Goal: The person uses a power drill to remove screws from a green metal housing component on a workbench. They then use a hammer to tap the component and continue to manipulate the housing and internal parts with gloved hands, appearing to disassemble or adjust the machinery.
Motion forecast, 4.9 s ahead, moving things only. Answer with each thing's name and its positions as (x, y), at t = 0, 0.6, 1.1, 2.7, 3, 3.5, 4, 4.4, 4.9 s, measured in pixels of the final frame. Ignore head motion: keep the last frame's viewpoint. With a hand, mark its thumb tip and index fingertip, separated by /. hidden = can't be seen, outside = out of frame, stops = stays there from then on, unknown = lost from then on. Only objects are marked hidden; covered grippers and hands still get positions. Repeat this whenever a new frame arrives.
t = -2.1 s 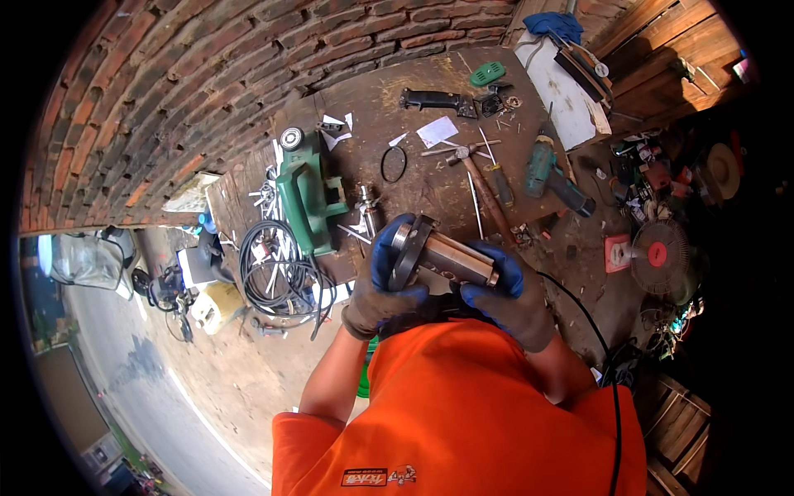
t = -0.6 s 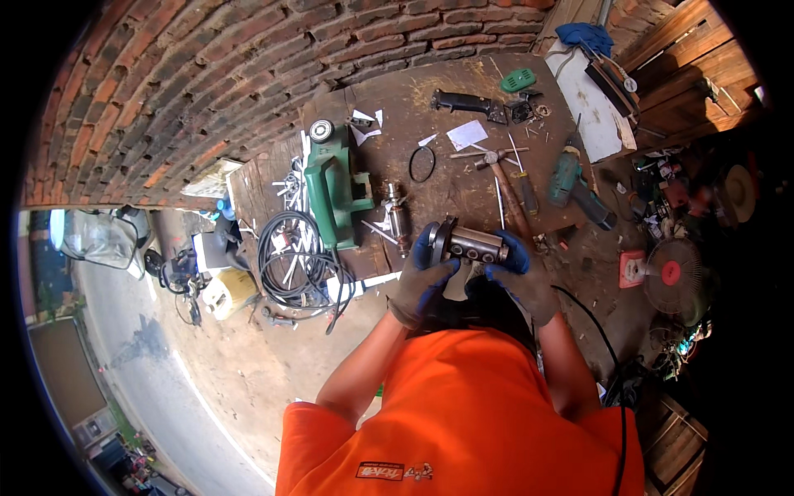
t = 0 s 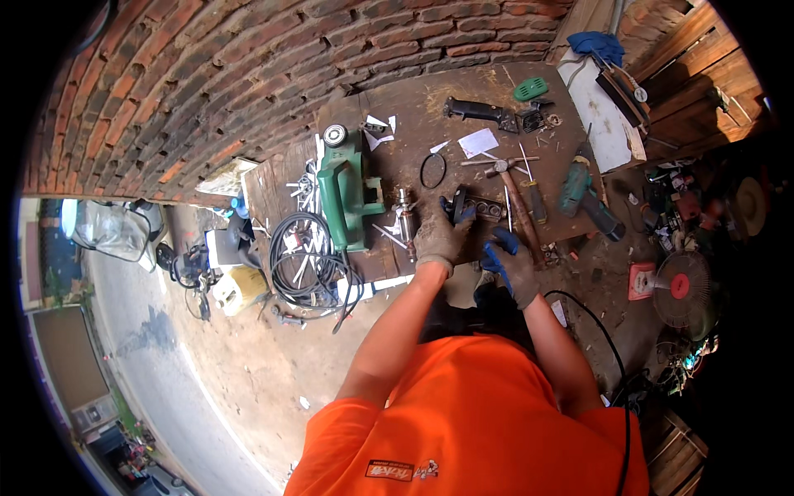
green planer housing: (347, 188) (344, 178) (345, 176) (345, 172) (345, 175) (346, 179) (361, 203) (415, 232) (414, 237)
metal cutter drum with black cover: (474, 207) (466, 211) (455, 183) (428, 122) stops
metal motor rotor: (406, 219) (406, 219) (406, 219) (467, 123) (474, 115) stops
left hand: (470, 220)/(440, 204) (354, 200)/(318, 189) (355, 200)/(331, 193) (355, 201)/(330, 194) (353, 201)/(328, 191) (353, 200)/(355, 195) (364, 271)/(357, 241) (400, 269)/(412, 260) (411, 275)/(422, 262)
right hand: (490, 243)/(492, 235) (477, 231)/(478, 193) (464, 205)/(474, 163) (454, 145)/(474, 149) (466, 126)/(493, 131) (640, 116)/(626, 114) (708, 269)/(708, 279) (637, 270)/(632, 273) (494, 230)/(502, 203)

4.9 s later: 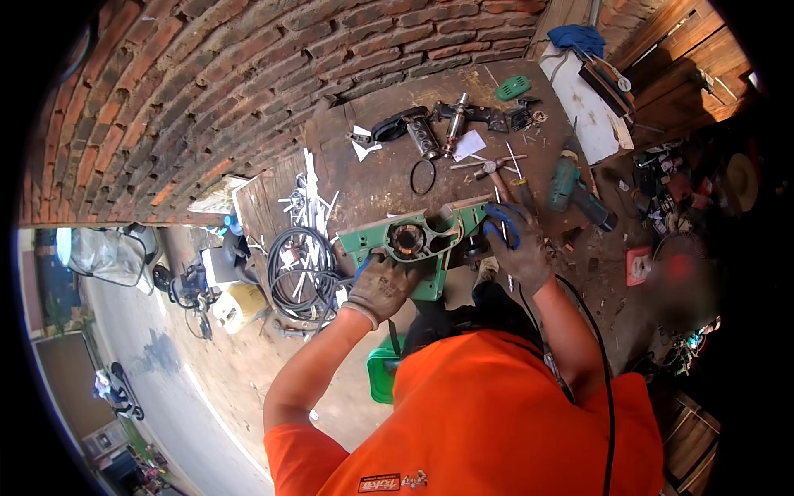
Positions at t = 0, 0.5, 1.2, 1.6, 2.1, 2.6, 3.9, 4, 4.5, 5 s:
teal cordless drill: (571, 186) (571, 186) (571, 186) (571, 186) (571, 186) (571, 186) (566, 180) (572, 183) (564, 248) (526, 253)
left hand: (409, 282)/(420, 268) (389, 269)/(357, 217) (377, 266)/(355, 219) (390, 261)/(363, 214) (381, 264)/(359, 216) (371, 259)/(354, 216) (384, 258)/(358, 224) (386, 259)/(361, 223) (389, 266)/(369, 233) (391, 256)/(350, 228)
right hand: (488, 231)/(494, 204) (467, 228)/(476, 203) (395, 126)/(416, 73) unknown

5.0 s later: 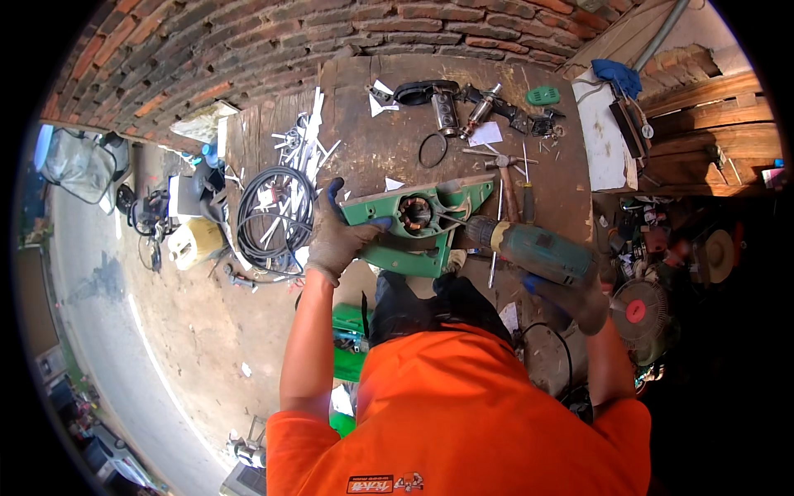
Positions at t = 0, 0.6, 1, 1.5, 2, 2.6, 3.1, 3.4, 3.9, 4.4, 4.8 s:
green planer housing: (413, 223) (396, 193) (396, 194) (398, 191) stops
teal cordless drill: (541, 252) (520, 274) (492, 286) (470, 301) (466, 299) (444, 298) (449, 292) (453, 294) (452, 294) (462, 294) (489, 300)
left hand: (383, 222)/(345, 182) (367, 167)/(346, 130) (356, 224)/(350, 218) (389, 240)/(389, 210) (395, 215)/(400, 205) (394, 210)/(402, 207) (398, 214)/(407, 208) (393, 207)/(408, 207) (397, 207)/(405, 201) (406, 262)/(397, 240) (414, 250)/(408, 235)
right hand: (534, 287)/(535, 245) (509, 309)/(513, 266) (483, 316)/(493, 270) (461, 327)/(480, 284) (460, 328)/(478, 285) (445, 333)/(467, 282) (455, 328)/(463, 278) (456, 327)/(472, 278) (457, 330)/(474, 277) (460, 329)/(473, 286) (482, 330)/(489, 291)

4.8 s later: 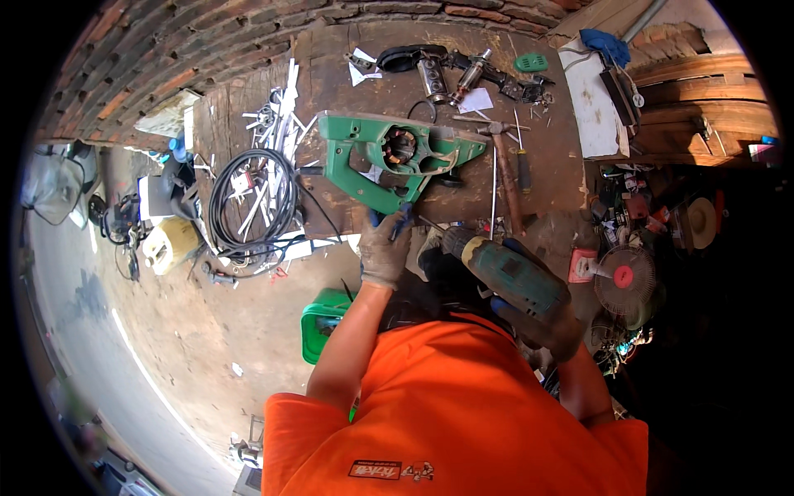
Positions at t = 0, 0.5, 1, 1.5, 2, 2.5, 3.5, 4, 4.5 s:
teal cordless drill: (514, 274) (569, 259) (580, 246) (585, 239) (582, 237) (576, 239) stops
left hand: (408, 226)/(400, 210) (401, 218)/(390, 212) (392, 214)/(379, 212) (391, 219)/(373, 214) (390, 220)/(359, 210) (394, 221)/(385, 222) (389, 217)/(392, 212) (393, 218)/(398, 212) (398, 221)/(400, 212)
right hand: (496, 306)/(501, 264) (554, 296)/(561, 239) (573, 276)/(573, 234) (580, 268)/(574, 227) (578, 264)/(573, 224) (573, 268)/(568, 231) (569, 273)/(563, 230) stops

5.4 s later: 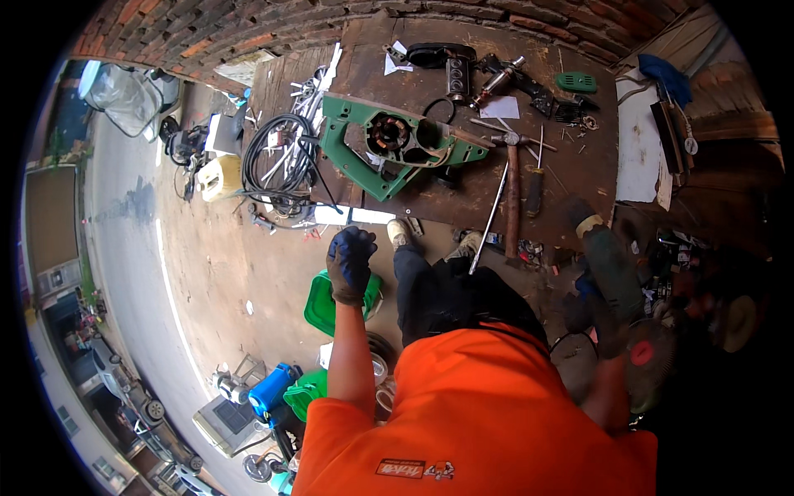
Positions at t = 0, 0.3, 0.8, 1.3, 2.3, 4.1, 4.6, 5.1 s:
teal cordless drill: (608, 263) (580, 211) stops
left hand: (353, 240)/(362, 232) (389, 251)/(395, 245) (396, 254)/(402, 247) (380, 254)/(389, 250) (386, 249)/(389, 250) (492, 237)/(501, 244) (506, 225)/(518, 231) (523, 221)/(530, 229)
right hand: (583, 294)/(597, 263) (575, 240)/(595, 190) (521, 223)/(533, 189) (422, 224)/(423, 212) (398, 255)/(396, 236) (501, 259)/(499, 229) (515, 253)/(513, 215) (523, 236)/(527, 217)

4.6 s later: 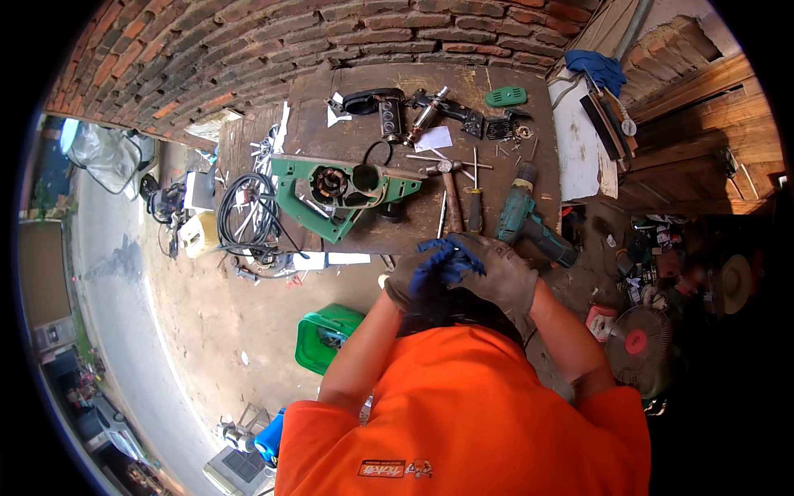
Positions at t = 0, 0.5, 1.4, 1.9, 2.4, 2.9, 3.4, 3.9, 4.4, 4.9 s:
teal cordless drill: (521, 217) (521, 217) (533, 219) (397, 291) (377, 279) (368, 253) (355, 262) (361, 259) (361, 258) (528, 219)
left hand: (447, 247)/(462, 251) (459, 241)/(473, 247) (316, 238)/(314, 229) (335, 221)/(329, 208) (330, 218)/(328, 207) (338, 221)/(332, 201) (341, 219)/(334, 200) (337, 223)/(327, 203) (326, 227)/(323, 206) (323, 222)/(323, 206)
right hand: (460, 271)/(454, 237) (466, 255)/(468, 236) (533, 246)/(554, 210) (370, 311)/(388, 257) (344, 309)/(351, 269) (322, 296)/(328, 263) (322, 305)/(308, 267) (326, 311)/(313, 264) (327, 307)/(330, 252) (504, 246)/(536, 203)

